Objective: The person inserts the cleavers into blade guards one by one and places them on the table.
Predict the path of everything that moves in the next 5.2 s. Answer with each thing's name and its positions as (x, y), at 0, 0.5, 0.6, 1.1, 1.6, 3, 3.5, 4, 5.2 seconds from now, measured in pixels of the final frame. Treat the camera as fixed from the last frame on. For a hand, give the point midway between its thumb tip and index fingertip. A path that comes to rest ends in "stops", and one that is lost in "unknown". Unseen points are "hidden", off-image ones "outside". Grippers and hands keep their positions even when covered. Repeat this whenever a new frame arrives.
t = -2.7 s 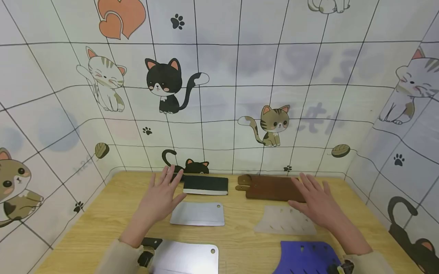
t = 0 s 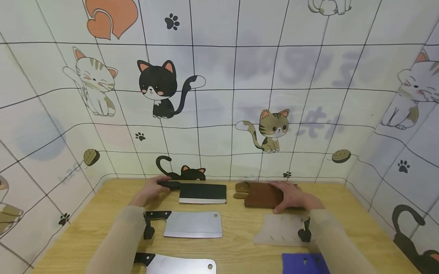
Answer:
black-bladed cleaver: (195, 192) (196, 192) (196, 192) (196, 193) (196, 192) (201, 190) (205, 190) (212, 188) (214, 185)
brown leather blade guard: (268, 195) (269, 195) (268, 195) (268, 194) (263, 193) (261, 193) (255, 192) (250, 191) (244, 191)
left hand: (173, 185) (176, 188) (175, 188) (175, 189) (174, 188) (180, 185) (184, 184) (193, 183) (205, 181)
right hand: (274, 197) (276, 197) (275, 198) (276, 197) (272, 196) (268, 193) (262, 193) (257, 192) (251, 191)

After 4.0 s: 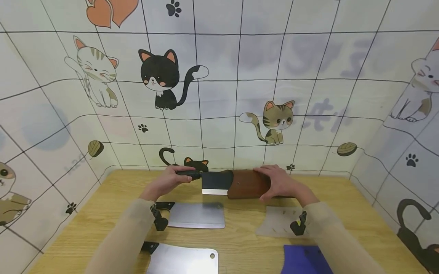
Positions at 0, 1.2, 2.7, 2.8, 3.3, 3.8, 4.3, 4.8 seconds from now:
brown leather blade guard: (253, 184) (247, 184) (243, 184) stops
left hand: (196, 175) (208, 174) (214, 174) (214, 174) (211, 176) (205, 176) (201, 177) (184, 177)
right hand: (260, 185) (253, 184) (247, 185) (246, 185) (244, 185) (245, 185) (260, 188) (274, 201)

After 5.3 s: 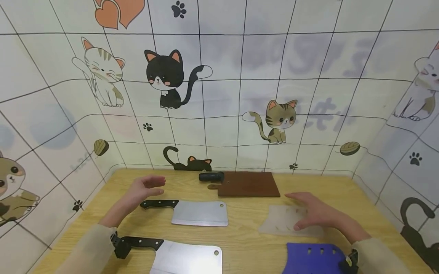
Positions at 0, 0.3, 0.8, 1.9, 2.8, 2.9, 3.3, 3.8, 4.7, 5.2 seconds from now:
smaller steel cleaver with black handle: (188, 212) (188, 212) (188, 212) (188, 211) (191, 211) (191, 210) (191, 206) (201, 202) (207, 199) (207, 194)
translucent white blade guard: (289, 219) (289, 219) (289, 219) (284, 212) (289, 210) (288, 210) (284, 207) (279, 207) (272, 209) (272, 211)
left hand: (167, 186) (162, 188) (158, 199) (159, 203) (161, 204) (161, 203) (159, 199) (168, 194) (174, 193) (174, 191)
right hand: (292, 212) (294, 215) (296, 218) (297, 215) (299, 213) (298, 213) (295, 212) (290, 211) (281, 214) (280, 216)

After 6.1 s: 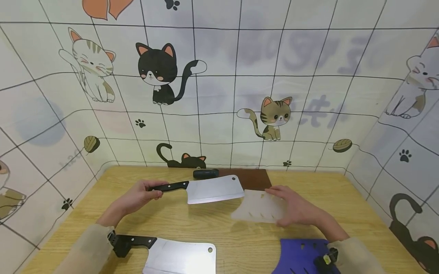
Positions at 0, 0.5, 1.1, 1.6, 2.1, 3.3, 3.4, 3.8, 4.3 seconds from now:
smaller steel cleaver with black handle: (202, 190) (204, 197) (203, 199) (206, 202) (207, 203) (228, 200) (227, 199) (228, 202) (232, 209)
translucent white blade guard: (265, 207) (266, 202) (266, 202) (259, 206) (258, 206) (245, 202) (245, 202) (246, 204) (247, 211)
left hand: (168, 191) (170, 194) (170, 193) (175, 192) (177, 192) (198, 193) (198, 193) (198, 196) (193, 199)
right hand: (273, 208) (275, 203) (275, 203) (269, 205) (268, 206) (255, 202) (254, 202) (255, 204) (256, 210)

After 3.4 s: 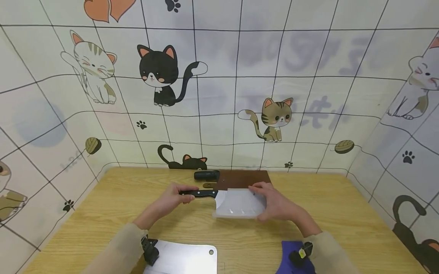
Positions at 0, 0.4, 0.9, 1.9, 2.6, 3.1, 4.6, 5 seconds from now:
smaller steel cleaver with black handle: (228, 201) (229, 204) (232, 211) (236, 214) stops
translucent white blade guard: (246, 203) (246, 206) (247, 213) (252, 214) stops
large steel cleaver with black handle: (169, 256) (169, 256) (169, 256) (169, 256) (169, 256) (169, 256) (181, 256) (182, 248)
left hand: (199, 195) (199, 197) (194, 201) (187, 198) (152, 215) (139, 236) (145, 244) (148, 237)
right hand: (255, 203) (256, 206) (258, 211) (264, 214) (297, 224) (305, 246) (307, 258) (301, 248)

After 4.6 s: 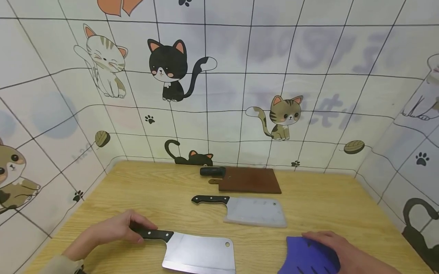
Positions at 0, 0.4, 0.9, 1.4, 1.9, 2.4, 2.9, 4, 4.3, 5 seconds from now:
large steel cleaver with black handle: (186, 250) (188, 242) (196, 228) (205, 213) (207, 210) (208, 208) (211, 203) (213, 228) (213, 226) (211, 235)
blue plastic blade guard: (312, 256) (305, 249) (292, 239) (285, 234) (278, 231) (278, 230) (278, 220) (284, 232) (284, 229) (284, 238)
left hand: (152, 236) (154, 230) (160, 220) (170, 209) (171, 207) (173, 204) (175, 204) (178, 220) (177, 217) (176, 223)
right hand: (313, 257) (307, 247) (297, 240) (288, 236) (282, 234) (282, 234) (282, 223) (289, 234) (289, 231) (288, 238)

